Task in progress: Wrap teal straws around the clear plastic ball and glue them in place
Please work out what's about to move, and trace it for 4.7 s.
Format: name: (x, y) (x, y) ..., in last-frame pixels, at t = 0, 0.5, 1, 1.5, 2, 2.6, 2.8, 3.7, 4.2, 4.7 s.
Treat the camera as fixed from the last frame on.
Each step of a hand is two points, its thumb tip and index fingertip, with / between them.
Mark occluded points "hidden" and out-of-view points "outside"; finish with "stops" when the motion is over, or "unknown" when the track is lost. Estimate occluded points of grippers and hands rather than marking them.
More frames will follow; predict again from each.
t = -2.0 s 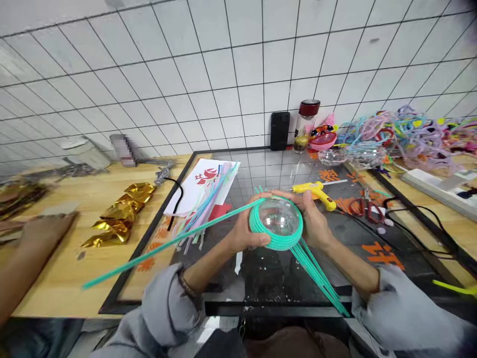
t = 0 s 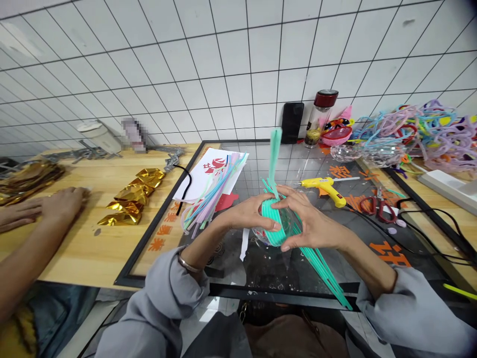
clear plastic ball wrapped with teal straws: (271, 221) (271, 220) (272, 220) (273, 220) (274, 222) (273, 226) (274, 224) (272, 214) (270, 205) (269, 205)
yellow hot glue gun: (324, 187) (324, 187) (324, 187) (324, 187) (324, 187) (324, 187) (324, 187) (324, 187) (321, 184) (324, 176)
left hand: (280, 229)/(282, 204) (280, 230)/(281, 204) (277, 227)/(281, 202) (281, 232)/(283, 201) (279, 236)/(284, 203) (275, 243)/(282, 201) (277, 243)/(286, 203) (275, 238)/(281, 195) (274, 224)/(273, 188) (274, 222)/(271, 186)
right hand: (280, 251)/(269, 210) (282, 235)/(272, 205) (290, 212)/(285, 197) (276, 242)/(266, 208) (289, 200)/(286, 201) (283, 203)/(283, 209) (282, 202)/(283, 207) (277, 191)/(275, 196) (313, 186)/(331, 183) (320, 183)/(326, 181)

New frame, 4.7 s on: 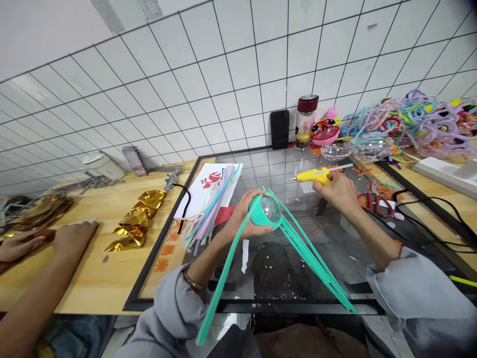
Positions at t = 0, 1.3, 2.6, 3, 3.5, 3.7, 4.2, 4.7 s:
yellow hot glue gun: (317, 177) (305, 185) (300, 187) stops
right hand: (315, 184)/(322, 182) (304, 193)/(309, 192) (302, 194)/(304, 192) (301, 194)/(306, 197) stops

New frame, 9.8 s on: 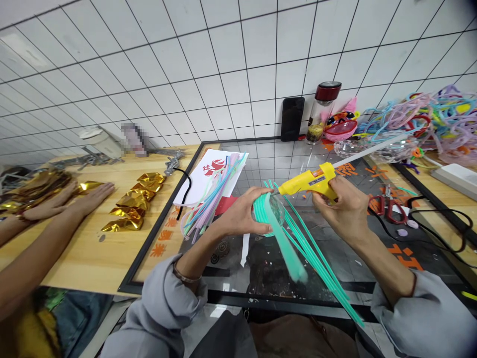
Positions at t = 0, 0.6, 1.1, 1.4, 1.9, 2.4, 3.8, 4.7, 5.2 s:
yellow hot glue gun: (314, 181) (311, 182) (313, 181) (310, 182) (310, 182) (326, 172) (329, 181) stops
right hand: (317, 191)/(327, 202) (315, 192)/(327, 203) (315, 191)/(330, 203) (313, 192)/(329, 202) (313, 191)/(329, 202) (318, 185)/(336, 191) (279, 209)/(266, 213) (289, 211)/(282, 214) (286, 214)/(281, 218)

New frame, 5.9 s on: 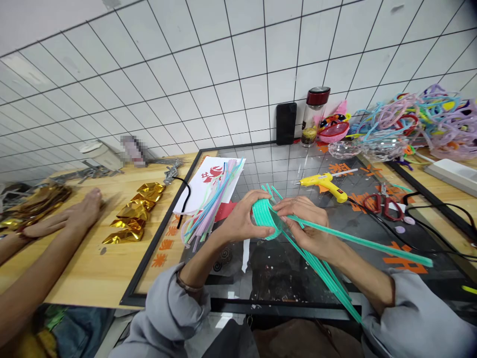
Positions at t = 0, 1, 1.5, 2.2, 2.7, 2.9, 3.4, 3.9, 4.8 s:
left hand: (274, 232)/(272, 200) (274, 232)/(266, 199) (275, 232)/(270, 200) (274, 232)/(266, 198) (274, 232)/(267, 202) (273, 231)/(267, 196) (274, 232)/(270, 201) (277, 245)/(271, 200) (277, 241)/(271, 204)

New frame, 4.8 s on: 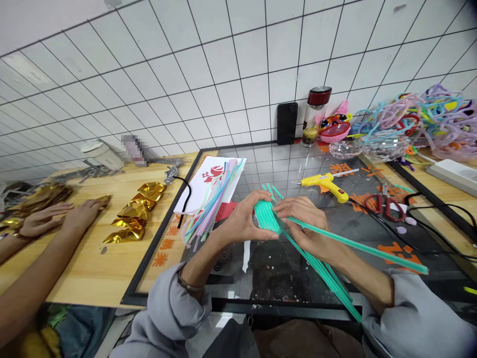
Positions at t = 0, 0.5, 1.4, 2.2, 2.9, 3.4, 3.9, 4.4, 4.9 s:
left hand: (278, 241)/(271, 204) (278, 244)/(271, 203) (261, 227)/(260, 195) (261, 221)/(263, 195) (269, 215)/(263, 197) (261, 220)/(264, 195) (259, 219)/(265, 191) (264, 230)/(266, 200) (271, 235)/(268, 203)
right hand: (285, 218)/(277, 222) (282, 218)/(275, 219) (274, 234)/(276, 187) (272, 236)/(274, 190) (272, 225)/(278, 191) (273, 223)/(278, 190) (275, 229)/(275, 190) (282, 215)/(270, 203) (283, 213)/(280, 217)

